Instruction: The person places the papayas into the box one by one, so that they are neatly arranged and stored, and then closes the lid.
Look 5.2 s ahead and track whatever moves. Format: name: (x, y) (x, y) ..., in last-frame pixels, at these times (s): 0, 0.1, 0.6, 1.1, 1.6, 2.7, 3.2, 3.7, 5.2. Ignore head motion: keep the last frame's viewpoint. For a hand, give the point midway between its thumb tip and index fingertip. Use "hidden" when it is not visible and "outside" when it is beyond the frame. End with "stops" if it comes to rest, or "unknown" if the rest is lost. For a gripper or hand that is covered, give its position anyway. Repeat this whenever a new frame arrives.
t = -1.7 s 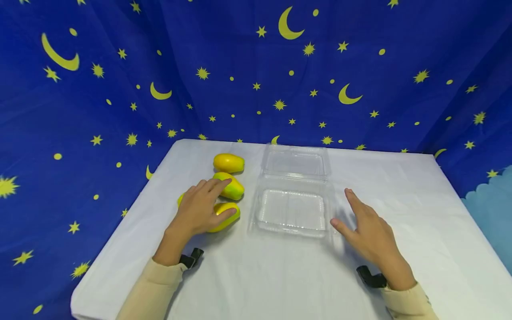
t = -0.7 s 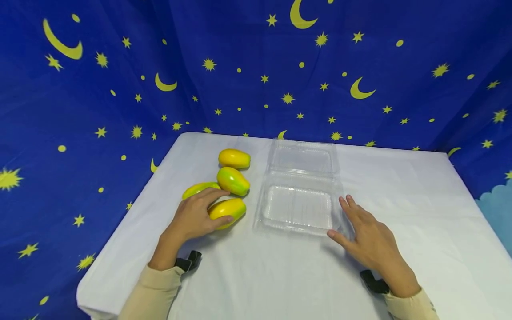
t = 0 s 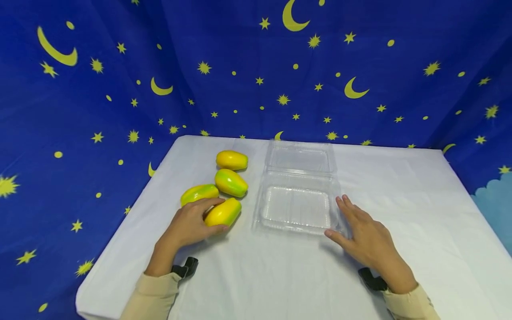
yellow-green papaya: (223, 213) (223, 213) (224, 209) (235, 205) (256, 194) (311, 202) (318, 210) stops
left hand: (224, 214) (224, 214) (223, 210) (232, 205) (252, 194) (305, 203) (312, 210) (313, 212) (308, 208)

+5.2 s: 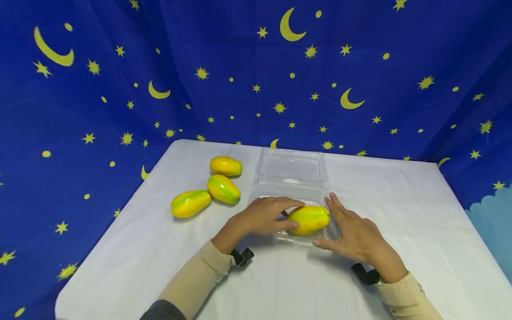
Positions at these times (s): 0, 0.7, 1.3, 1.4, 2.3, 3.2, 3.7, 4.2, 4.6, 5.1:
yellow-green papaya: (191, 204) (191, 204) (191, 204) (191, 204) (191, 204) (190, 202) (192, 203) (191, 201) (190, 195) (201, 183)
left hand: (301, 217) (289, 201) (250, 177) (243, 177) (194, 181) (187, 193) (190, 196) (186, 193) (184, 188) (193, 181)

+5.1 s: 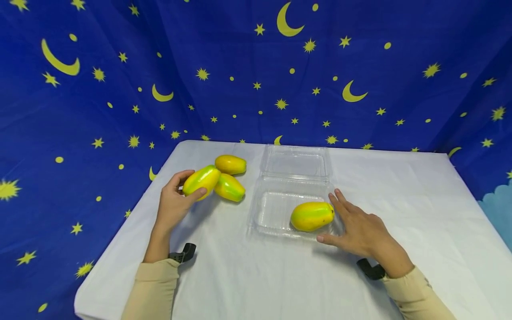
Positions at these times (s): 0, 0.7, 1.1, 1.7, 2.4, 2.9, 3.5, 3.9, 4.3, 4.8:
yellow-green papaya: (202, 182) (230, 165) (258, 155) (280, 164) (303, 185) (307, 191) (312, 195) stops
left hand: (197, 180) (226, 162) (253, 155) (278, 162) (301, 183) (305, 188) (308, 190) (307, 190) stops

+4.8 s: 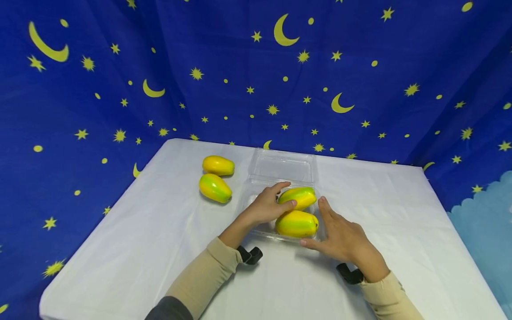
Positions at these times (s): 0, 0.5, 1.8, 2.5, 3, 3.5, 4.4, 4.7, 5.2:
yellow-green papaya: (215, 188) (215, 188) (215, 188) (215, 188) (215, 188) (215, 188) (218, 188) (219, 183) (222, 177)
left hand: (292, 192) (278, 174) (213, 156) (212, 167) (215, 173) (217, 182) (219, 185) (219, 180) (222, 172)

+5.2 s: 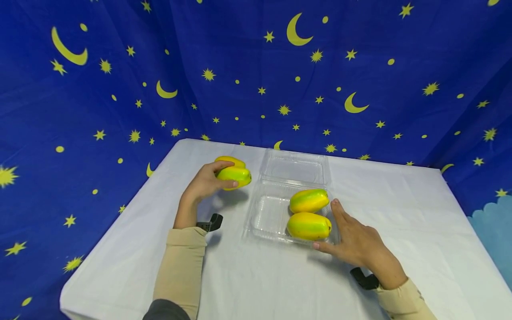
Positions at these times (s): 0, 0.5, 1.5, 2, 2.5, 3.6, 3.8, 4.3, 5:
yellow-green papaya: (234, 178) (239, 176) (264, 180) (275, 184) (279, 187) (279, 195) stops
left hand: (234, 173) (240, 172) (265, 178) (276, 182) (280, 185) (279, 192) (279, 191) (278, 186) (266, 166)

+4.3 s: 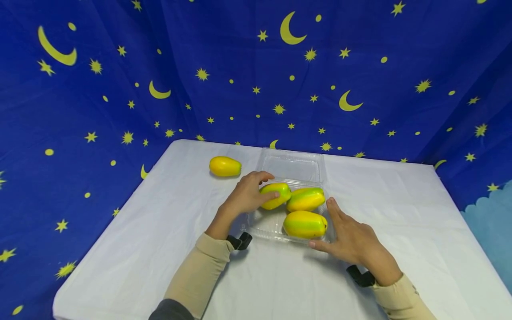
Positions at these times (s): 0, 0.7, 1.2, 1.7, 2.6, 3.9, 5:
yellow-green papaya: (225, 167) (225, 167) (225, 167) (225, 167) (227, 167) (226, 164) (240, 155)
left hand: (274, 186) (262, 166) (246, 160) (231, 159) (227, 164) (225, 164) (236, 153)

